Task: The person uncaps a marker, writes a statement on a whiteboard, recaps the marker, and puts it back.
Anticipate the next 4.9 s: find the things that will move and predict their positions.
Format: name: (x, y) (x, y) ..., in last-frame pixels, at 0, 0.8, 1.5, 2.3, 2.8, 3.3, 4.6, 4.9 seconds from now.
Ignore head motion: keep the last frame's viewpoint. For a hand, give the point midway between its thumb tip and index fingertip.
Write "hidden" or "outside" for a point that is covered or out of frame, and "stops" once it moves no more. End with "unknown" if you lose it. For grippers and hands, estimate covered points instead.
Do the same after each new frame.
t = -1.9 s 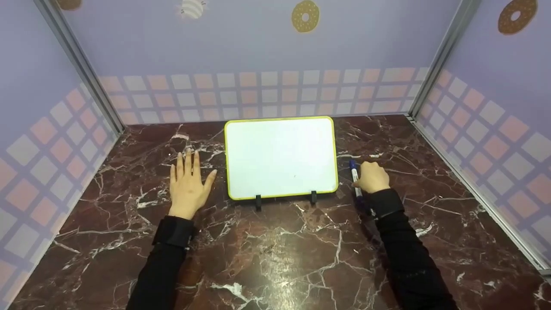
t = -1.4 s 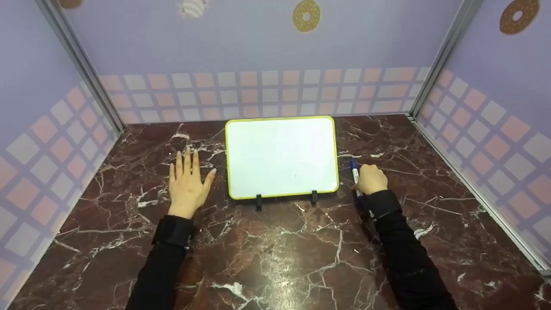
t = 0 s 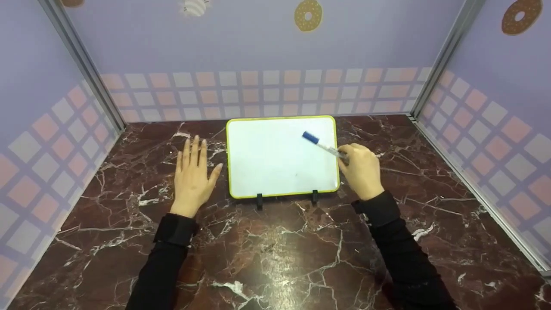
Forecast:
white marker with blue end: (333, 152) (286, 186) (286, 186) (289, 177) (288, 178) (288, 179) (287, 180) (284, 184)
blue marker cap: (310, 137) (264, 189) (264, 187) (239, 170) (203, 171) (197, 184) hidden (195, 196)
left hand: (211, 149) (263, 185) (263, 185) (239, 167) (202, 168) (192, 181) (214, 160) (250, 168)
right hand: (336, 151) (294, 181) (294, 183) (298, 175) (298, 176) (298, 178) stops

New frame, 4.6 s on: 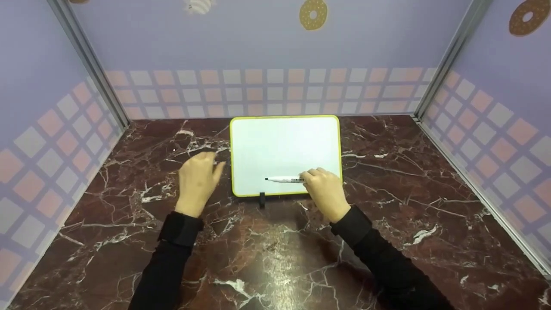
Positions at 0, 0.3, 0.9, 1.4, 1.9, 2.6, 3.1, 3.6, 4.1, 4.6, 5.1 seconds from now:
white marker with blue end: (290, 179) (287, 183) (285, 189) (288, 182) (288, 177) (290, 179) (296, 163) (273, 161) (265, 155) (265, 155) (266, 164)
left hand: (217, 158) (253, 166) (276, 189) (273, 183) (273, 179) (274, 178) (228, 149) (231, 163) stops
right hand: (300, 177) (297, 177) (290, 183) (292, 172) (289, 172) (287, 175) (291, 157) (260, 153) (252, 149) (252, 149) (254, 158)

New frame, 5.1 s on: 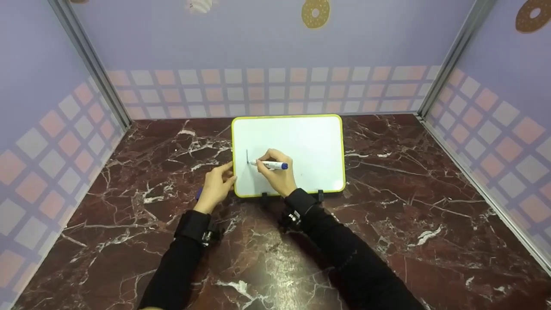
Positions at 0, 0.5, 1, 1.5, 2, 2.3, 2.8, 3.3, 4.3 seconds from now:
white marker with blue end: (269, 164) (269, 162) (275, 159) (275, 158) (278, 164) (280, 161) (280, 160) (280, 164) (284, 153)
right hand: (256, 158) (256, 155) (262, 152) (261, 151) (265, 158) (267, 155) (267, 153) (267, 158) (272, 146)

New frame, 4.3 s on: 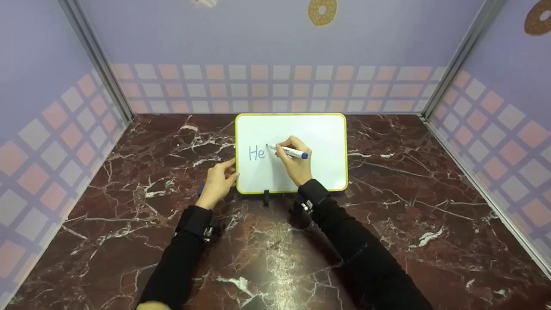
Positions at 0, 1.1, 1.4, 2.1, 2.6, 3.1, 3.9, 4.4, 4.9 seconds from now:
white marker with blue end: (288, 151) (293, 151) (293, 152) (300, 157) (301, 155) (297, 155) (314, 153) (317, 152) (319, 153)
right hand: (275, 143) (280, 143) (281, 145) (288, 150) (292, 149) (287, 149) (304, 146) (309, 146) (310, 147)

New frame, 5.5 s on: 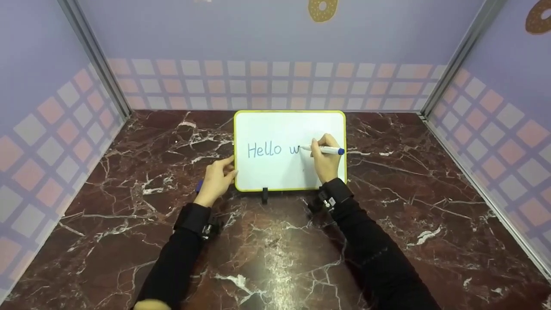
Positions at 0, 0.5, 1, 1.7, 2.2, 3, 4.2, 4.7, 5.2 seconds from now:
white marker with blue end: (323, 149) (325, 150) (323, 150) (333, 148) (330, 148) (333, 149) (337, 148) (343, 149) (342, 148)
right hand: (314, 142) (317, 143) (315, 144) (325, 142) (322, 143) (326, 141) (329, 143) (335, 143) (333, 142)

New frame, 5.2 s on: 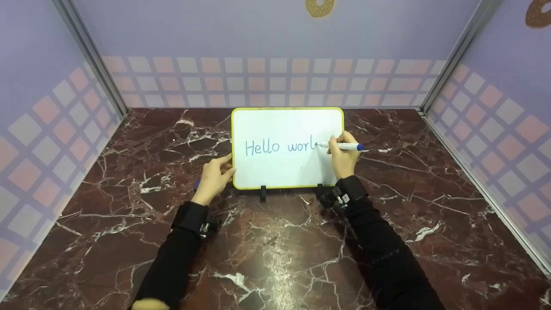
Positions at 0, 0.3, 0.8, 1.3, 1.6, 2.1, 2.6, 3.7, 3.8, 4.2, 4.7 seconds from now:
white marker with blue end: (340, 146) (342, 146) (342, 141) (347, 148) (351, 143) (350, 144) (351, 147) (387, 144) (398, 144) (408, 147) (405, 146)
left hand: (231, 157) (232, 157) (232, 157) (231, 157) (231, 158) (231, 157) (231, 157) (220, 152) (210, 153) (198, 178) (194, 175)
right hand: (332, 139) (335, 140) (333, 133) (340, 141) (342, 134) (343, 137) (345, 141) (379, 135) (389, 135) (398, 137) (397, 137)

